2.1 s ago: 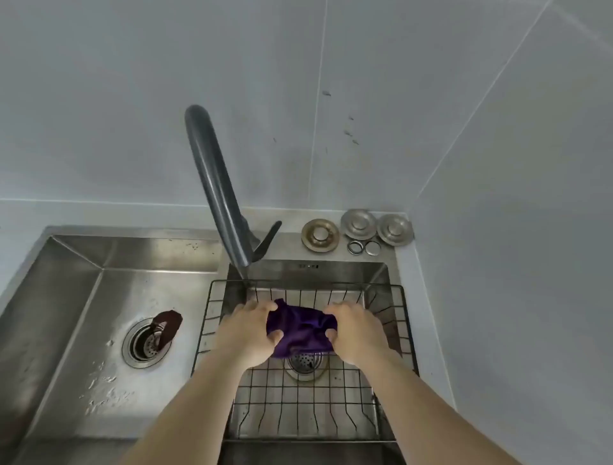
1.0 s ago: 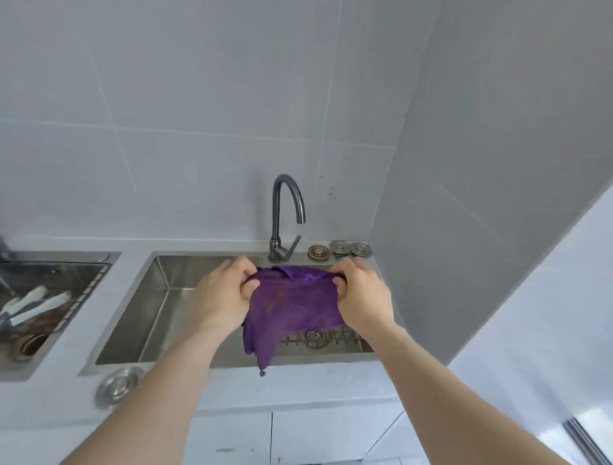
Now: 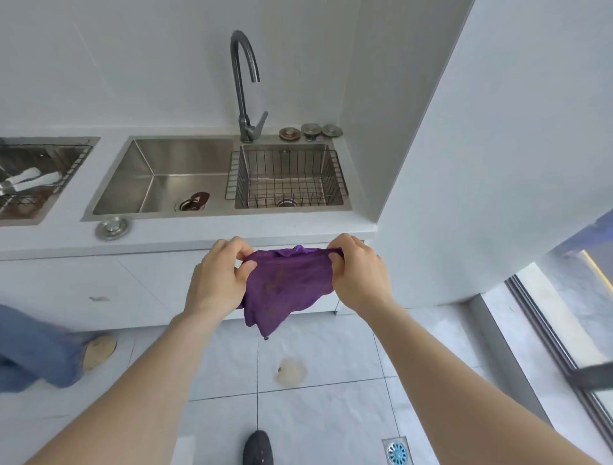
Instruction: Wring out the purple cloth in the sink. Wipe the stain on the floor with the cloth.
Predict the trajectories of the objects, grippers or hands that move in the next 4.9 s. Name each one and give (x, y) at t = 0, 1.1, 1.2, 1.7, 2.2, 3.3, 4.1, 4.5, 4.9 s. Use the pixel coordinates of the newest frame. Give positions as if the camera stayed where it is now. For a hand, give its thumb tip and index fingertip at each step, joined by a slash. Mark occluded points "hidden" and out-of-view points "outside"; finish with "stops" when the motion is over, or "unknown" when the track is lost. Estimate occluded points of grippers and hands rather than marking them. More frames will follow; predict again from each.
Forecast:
purple cloth: (285, 282) (287, 401) (287, 402) (291, 387) (291, 377) (281, 364) (292, 346) (290, 377) (288, 381)
left hand: (250, 261)/(252, 258) (272, 402)/(272, 401) (274, 399)/(274, 398) (278, 371)/(278, 366) (263, 372)/(259, 358) stops
right hand: (340, 252)/(333, 252) (312, 399)/(306, 394) (313, 398)/(306, 391) (312, 367)/(311, 358) (290, 373)/(297, 359) (272, 372)/(272, 361) (284, 349)/(285, 338) (283, 383)/(282, 370) (284, 391)/(286, 373)

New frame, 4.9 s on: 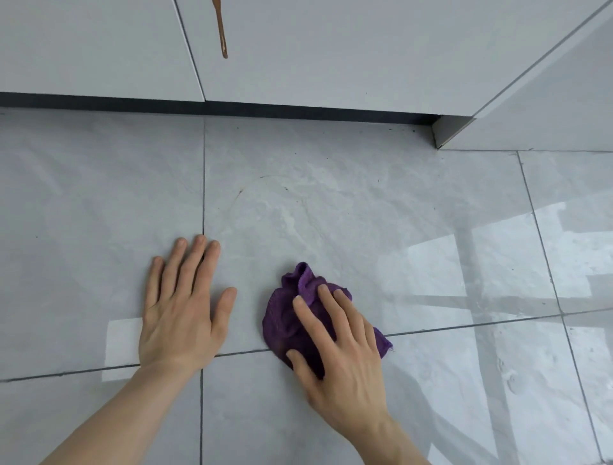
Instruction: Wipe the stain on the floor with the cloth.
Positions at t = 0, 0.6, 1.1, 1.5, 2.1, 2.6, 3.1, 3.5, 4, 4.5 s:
purple cloth: (306, 322) (314, 301) (327, 226) (273, 179) (286, 281) (313, 237) (284, 308) (290, 315) (244, 200) (280, 339)
left hand: (225, 290)/(207, 245) (225, 288)/(208, 245) (227, 275)/(210, 233) (259, 294)/(242, 251) (233, 287)/(219, 257) (238, 318)/(221, 276) (199, 262)/(178, 220) (219, 283)/(202, 244) (224, 285)/(206, 248) (222, 284)/(208, 247)
right hand: (292, 350)/(300, 299) (300, 298)/(328, 260) (323, 219)/(337, 196) (258, 167)/(276, 139) (270, 291)/(271, 260) (304, 237)/(308, 209) (268, 315)/(275, 280) (290, 305)/(284, 287) (227, 202)/(236, 176) (269, 355)/(261, 322)

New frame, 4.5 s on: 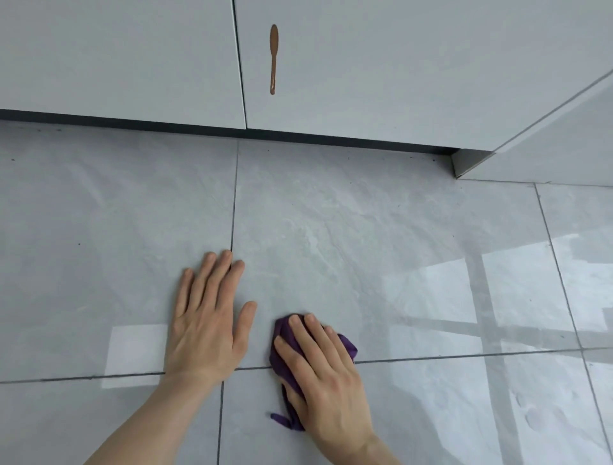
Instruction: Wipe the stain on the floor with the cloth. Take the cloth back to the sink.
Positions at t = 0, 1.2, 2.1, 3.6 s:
purple cloth: (299, 357) outside hidden hidden
left hand: (247, 299)/(235, 262) outside/(321, 446) unknown
right hand: (287, 372)/(281, 339) outside/(341, 448) unknown

